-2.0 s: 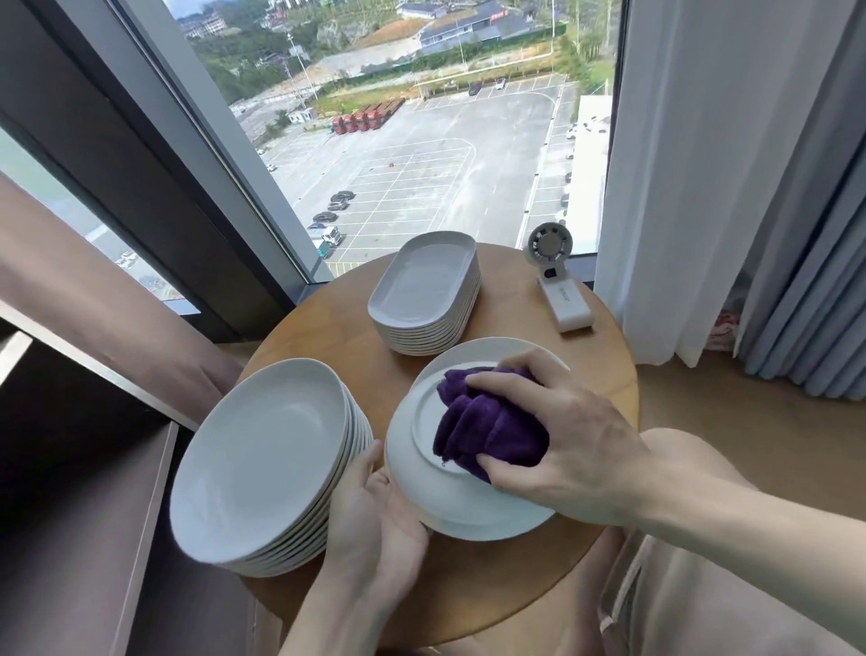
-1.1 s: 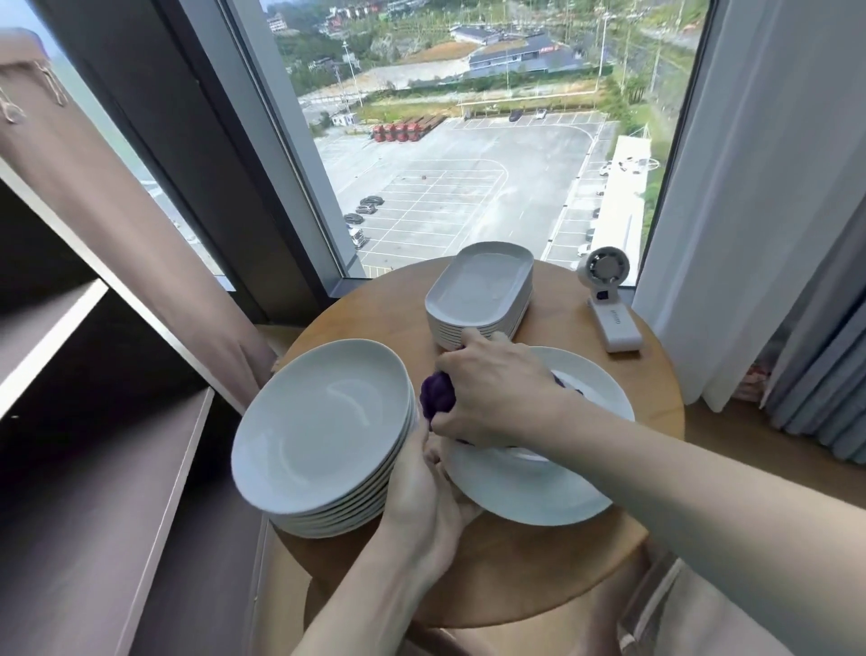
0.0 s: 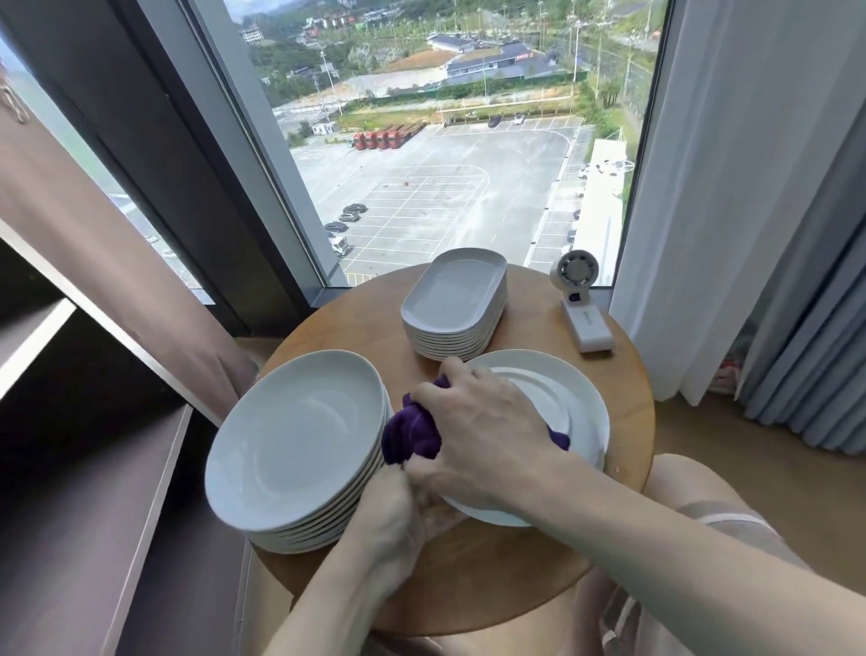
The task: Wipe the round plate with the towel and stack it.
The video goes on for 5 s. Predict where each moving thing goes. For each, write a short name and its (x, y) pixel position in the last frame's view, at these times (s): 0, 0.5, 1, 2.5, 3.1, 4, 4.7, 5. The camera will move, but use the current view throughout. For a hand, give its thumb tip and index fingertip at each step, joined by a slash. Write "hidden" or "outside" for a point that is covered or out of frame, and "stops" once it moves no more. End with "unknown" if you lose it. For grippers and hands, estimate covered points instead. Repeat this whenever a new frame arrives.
purple towel: (417, 430) (449, 357) (555, 374) (506, 365) (480, 423) (502, 382) (583, 385) (598, 377)
round white plate: (505, 444) (514, 445) (513, 442) (518, 437) (510, 444) (515, 434) (510, 433) (500, 425)
left hand: (437, 456)/(463, 437) (453, 464)/(456, 455) (453, 461)/(458, 448) (460, 456)/(461, 449) (456, 467)/(464, 456) (461, 462)/(463, 453) (460, 454)/(460, 443) (467, 450)/(448, 428)
right hand: (401, 454)/(419, 408) (433, 356)/(460, 357) (549, 360)/(560, 375) (491, 365)/(510, 335) (466, 449)/(475, 390) (481, 401)/(498, 348) (555, 386)/(568, 347) (571, 363)/(581, 346)

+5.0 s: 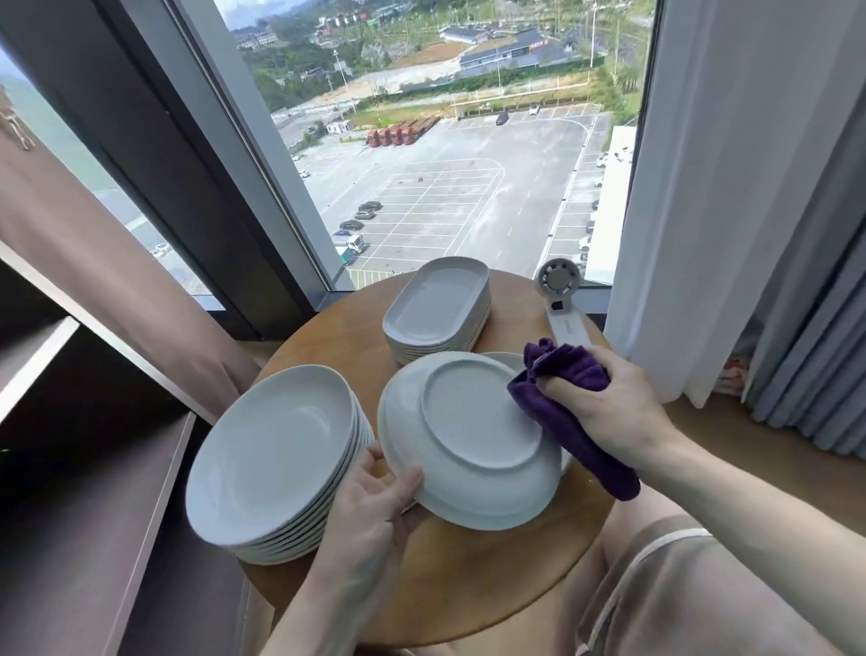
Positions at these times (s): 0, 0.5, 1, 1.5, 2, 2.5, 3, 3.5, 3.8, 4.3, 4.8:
purple towel: (564, 392) (552, 404) (541, 411) (537, 417) (536, 417) (527, 432) (511, 450) (478, 462) (445, 440) (454, 397) (499, 396)
round white plate: (470, 440) (465, 361) (301, 359) (292, 406) (273, 428) (272, 436) (269, 449) stops
left hand: (425, 468)/(412, 444) (419, 463)/(423, 434) (390, 455)/(419, 414) (279, 513)/(305, 448) (262, 506)/(306, 467) (281, 512)/(306, 481) (445, 558)/(452, 491) (440, 538)/(448, 470) (429, 526)/(424, 447) (438, 536)/(446, 466) (436, 531)/(444, 462)
right hand: (536, 379)/(549, 360) (524, 396)/(536, 375) (514, 409)/(527, 383) (512, 417)/(523, 385) (511, 427)/(518, 393) (501, 450)/(508, 405) (485, 483)/(488, 416) (468, 476)/(458, 438) (432, 462)/(426, 419) (441, 419)/(448, 369) (489, 418)/(488, 374)

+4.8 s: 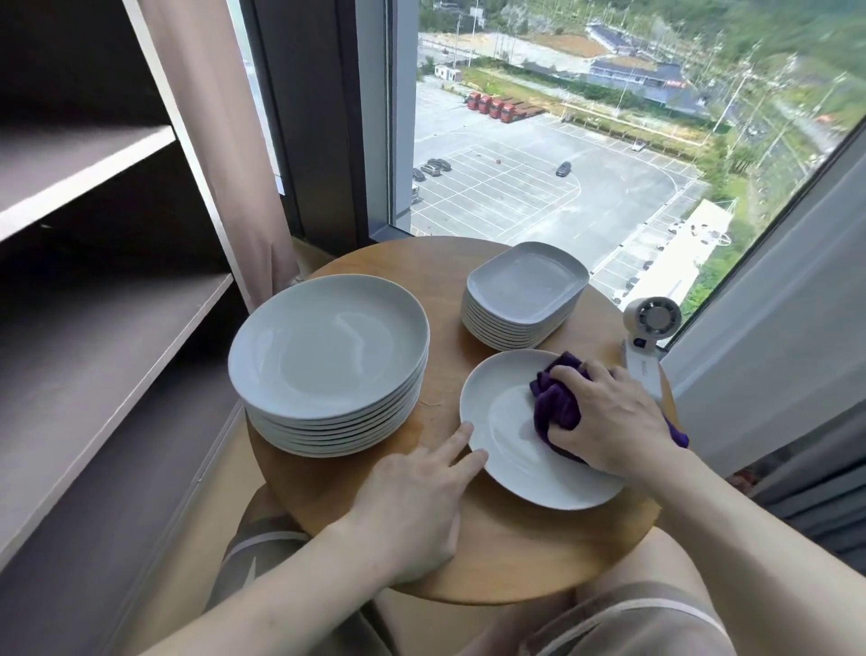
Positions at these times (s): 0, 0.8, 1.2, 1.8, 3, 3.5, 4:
purple towel: (558, 400) (497, 422) (513, 386) (568, 428) (559, 419) (513, 458) (548, 412)
left hand: (458, 496)/(489, 437) (471, 499)/(478, 411) (461, 495)/(480, 446) (499, 505)/(487, 453) (507, 511)/(489, 459) (511, 502)/(499, 401) (513, 513)/(500, 439)
right hand: (542, 416)/(551, 374) (483, 446)/(483, 390) (498, 412)/(512, 362) (554, 436)/(573, 388) (541, 437)/(565, 386) (497, 478)/(510, 420) (530, 432)/(553, 379)

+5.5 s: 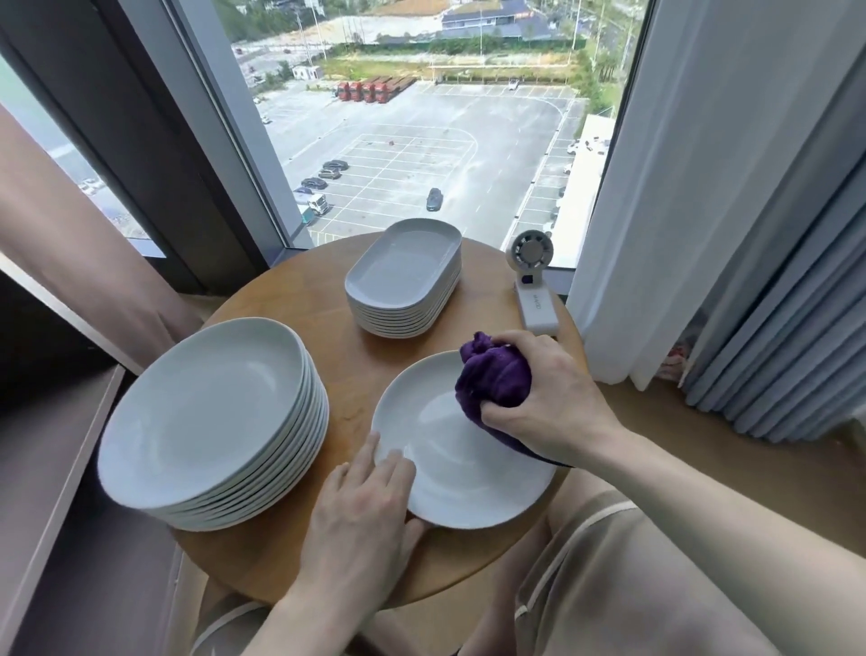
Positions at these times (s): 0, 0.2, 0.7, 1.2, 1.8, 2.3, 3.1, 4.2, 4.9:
purple towel: (495, 380) (524, 352) (552, 348) (542, 348) (497, 374) (420, 446) (360, 399) (529, 376) (446, 471)
round white plate: (465, 438) (465, 429) (433, 390) (437, 408) (440, 441) (448, 445) (443, 443) (452, 444) (453, 447)
left hand: (414, 545)/(402, 490) (426, 513)/(415, 501) (394, 443)/(397, 444) (365, 426)/(396, 415) (373, 433)/(398, 435) (366, 439)/(402, 455) (358, 417)/(397, 444) (413, 492)/(376, 415) (389, 487)/(387, 419)
right hand: (477, 407)/(485, 337) (503, 373)/(515, 316) (537, 328)/(537, 324) (525, 333)/(526, 322) (472, 380)/(487, 338) (417, 495)/(406, 411) (345, 425)/(362, 382) (510, 366)/(525, 365) (422, 517)/(450, 430)

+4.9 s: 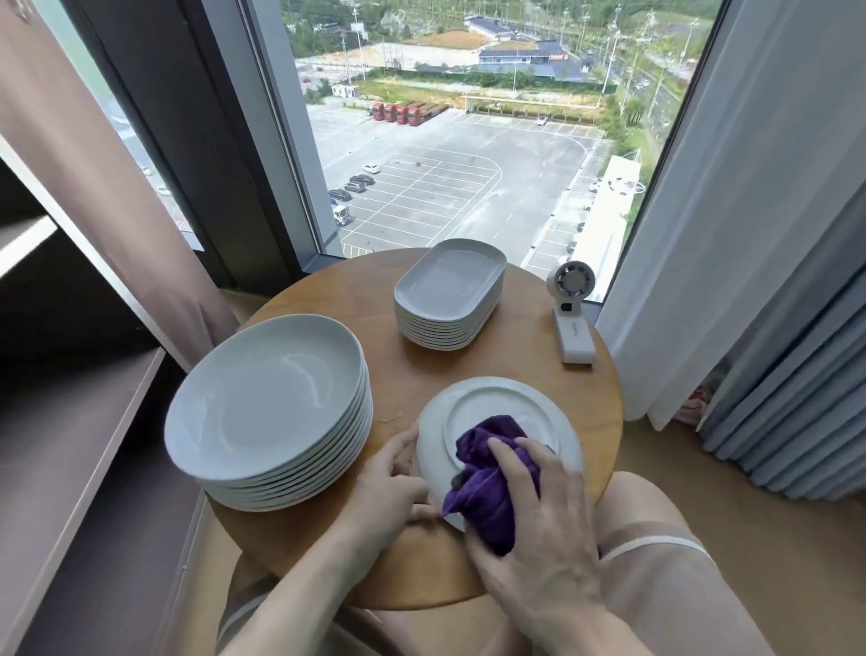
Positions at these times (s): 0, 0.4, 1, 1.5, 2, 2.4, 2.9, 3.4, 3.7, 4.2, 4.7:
purple towel: (489, 480) (421, 436) (450, 366) (519, 389) (453, 401) (460, 370) (519, 355) (564, 407) (534, 415) (438, 449) (522, 451)
round white plate: (499, 457) (495, 443) (489, 440) (499, 455) (495, 451) (491, 451) (492, 445) (491, 445) stops
left hand: (426, 491)/(426, 426) (403, 428)/(440, 432) (447, 480)/(419, 416) (451, 488)/(422, 420) (445, 485)/(415, 416) (449, 481)/(414, 416) (450, 481)/(413, 427) (448, 486)/(421, 433) (445, 482)/(417, 437) (432, 485)/(423, 446) (454, 492)/(423, 451)
right hand: (463, 522)/(494, 441) (400, 473)/(416, 399) (422, 381)/(462, 341) (494, 404)/(540, 355) (431, 421)/(459, 373) (439, 388)/(466, 343) (501, 348)/(519, 346) (539, 402)/(566, 378) (510, 435)/(536, 381) (420, 487)/(428, 411) (500, 476)/(496, 410)

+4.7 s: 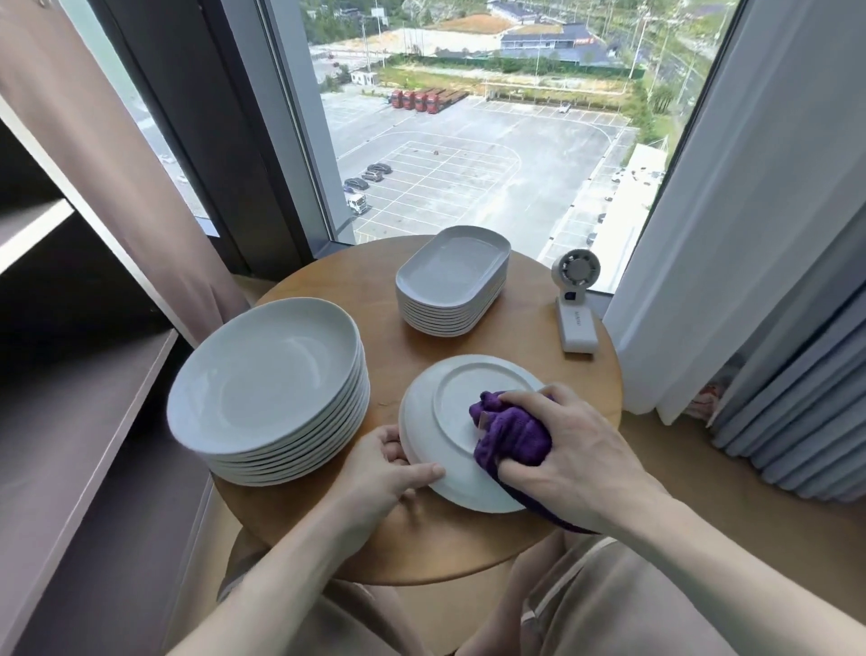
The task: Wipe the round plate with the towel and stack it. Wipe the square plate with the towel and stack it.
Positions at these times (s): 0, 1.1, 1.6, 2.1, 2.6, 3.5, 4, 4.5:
purple towel: (514, 438) (560, 401) (542, 408) (533, 417) (532, 418) (530, 421) (447, 377) (416, 480)
round white plate: (480, 433) (457, 403) (479, 349) (340, 277) (255, 343) (264, 369) stops
left hand: (448, 476)/(420, 436) (441, 467)/(420, 402) (419, 426)/(437, 377) (290, 375)/(313, 323) (234, 421)/(257, 378) (228, 450)/(265, 438) (304, 481)/(272, 420) (310, 471)/(272, 408)
right hand: (491, 462)/(492, 397) (536, 395)/(545, 368) (518, 416)/(528, 382) (509, 429)/(520, 384) (508, 432)/(517, 385) (503, 435)/(521, 379) (425, 391)/(450, 349) (422, 517)/(396, 450)

